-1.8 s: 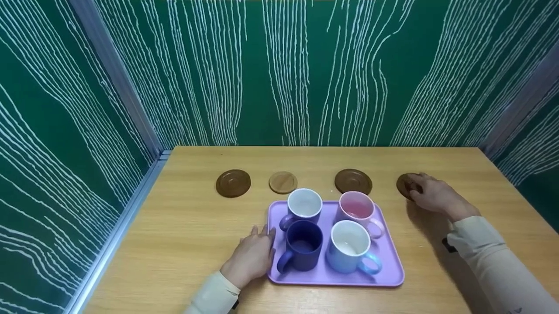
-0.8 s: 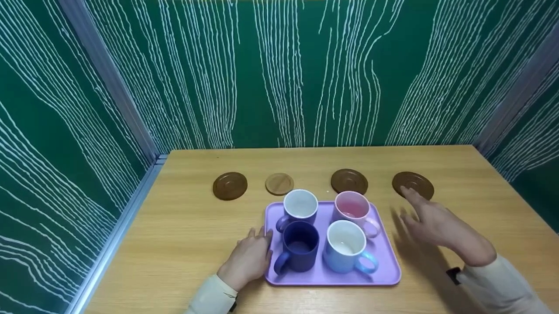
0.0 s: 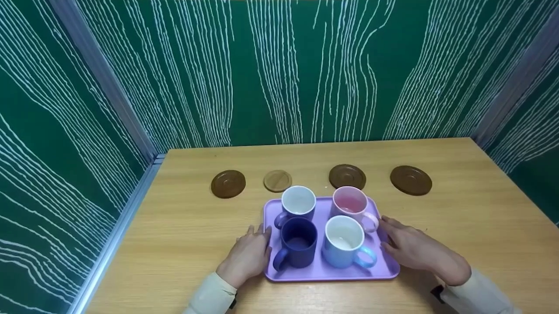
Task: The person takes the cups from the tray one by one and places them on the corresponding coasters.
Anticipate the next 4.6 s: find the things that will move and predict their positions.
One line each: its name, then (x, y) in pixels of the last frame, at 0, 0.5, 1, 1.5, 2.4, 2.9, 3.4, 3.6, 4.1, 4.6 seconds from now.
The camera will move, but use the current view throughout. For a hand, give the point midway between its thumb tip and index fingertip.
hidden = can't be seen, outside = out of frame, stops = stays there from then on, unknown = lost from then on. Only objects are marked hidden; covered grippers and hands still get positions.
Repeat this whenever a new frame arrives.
purple mug with white inside: (298, 206) (298, 206) (298, 206) (297, 205) (298, 204) (298, 204) (295, 201) (290, 195) (267, 169) (240, 150)
left hand: (282, 235) (282, 234) (285, 211) (295, 213) (294, 217) (294, 217) (291, 213) (287, 207) (268, 182) (247, 162)

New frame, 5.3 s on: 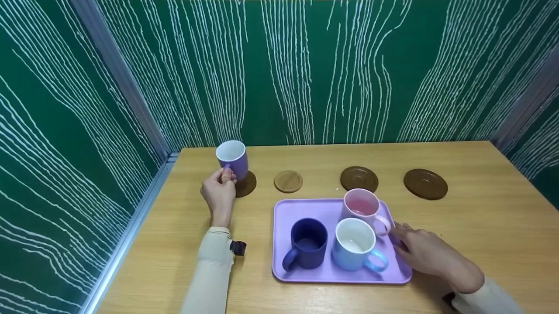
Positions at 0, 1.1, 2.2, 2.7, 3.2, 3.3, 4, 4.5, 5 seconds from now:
left hand: (242, 169) (246, 176) (235, 172) (214, 155) (247, 169) (253, 178) (293, 240) (306, 258) (306, 263)

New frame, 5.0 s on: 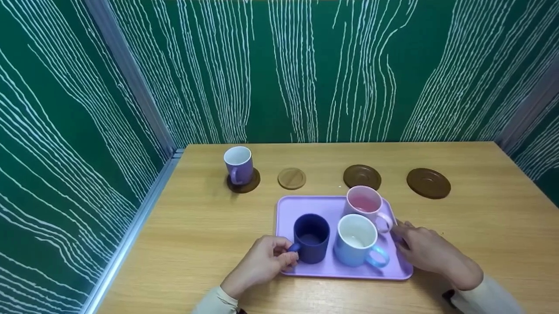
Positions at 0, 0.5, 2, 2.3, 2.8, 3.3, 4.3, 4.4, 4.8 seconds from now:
dark navy mug: (310, 238) (311, 237) (292, 149) (291, 149) (290, 154) (291, 160) (292, 164) stops
left hand: (308, 258) (309, 255) (306, 165) (306, 163) (306, 168) (306, 172) (308, 175) stops

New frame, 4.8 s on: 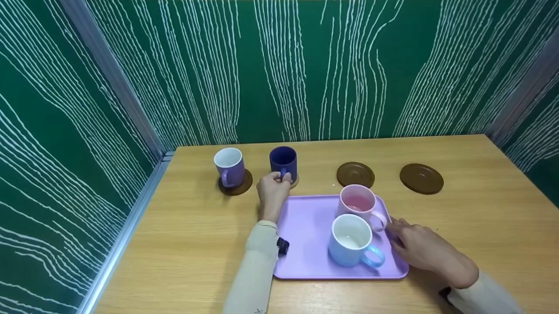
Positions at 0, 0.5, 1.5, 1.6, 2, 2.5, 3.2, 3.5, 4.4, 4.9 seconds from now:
left hand: (301, 176) (295, 172) (286, 176) (289, 184) (290, 203) (290, 215) (291, 225) stops
right hand: (397, 233) (398, 234) (397, 234) (397, 234) (397, 232) (398, 235) (396, 232) (396, 232) (397, 227) (394, 213)

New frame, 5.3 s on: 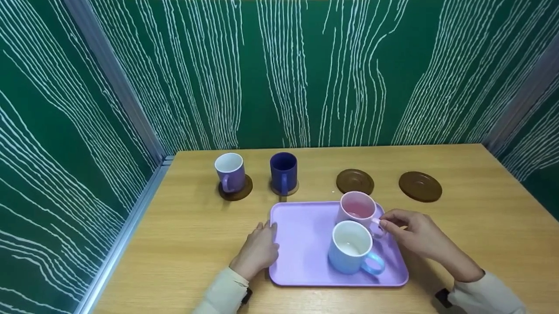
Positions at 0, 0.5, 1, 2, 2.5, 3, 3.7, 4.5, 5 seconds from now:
pink mug: (357, 212) (357, 212) (357, 212) (359, 208) (365, 196) (368, 176) (367, 162) (361, 160) (359, 164)
right hand: (390, 221) (388, 227) (389, 229) (391, 224) (395, 209) (394, 190) (388, 175) (378, 172) (375, 176)

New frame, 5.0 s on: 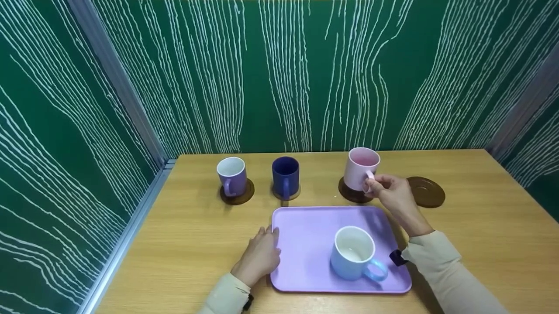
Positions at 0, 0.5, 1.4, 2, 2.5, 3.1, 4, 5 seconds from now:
right hand: (377, 181) (376, 182) (373, 186) (373, 188) (373, 188) (391, 175) (398, 187) (385, 243)

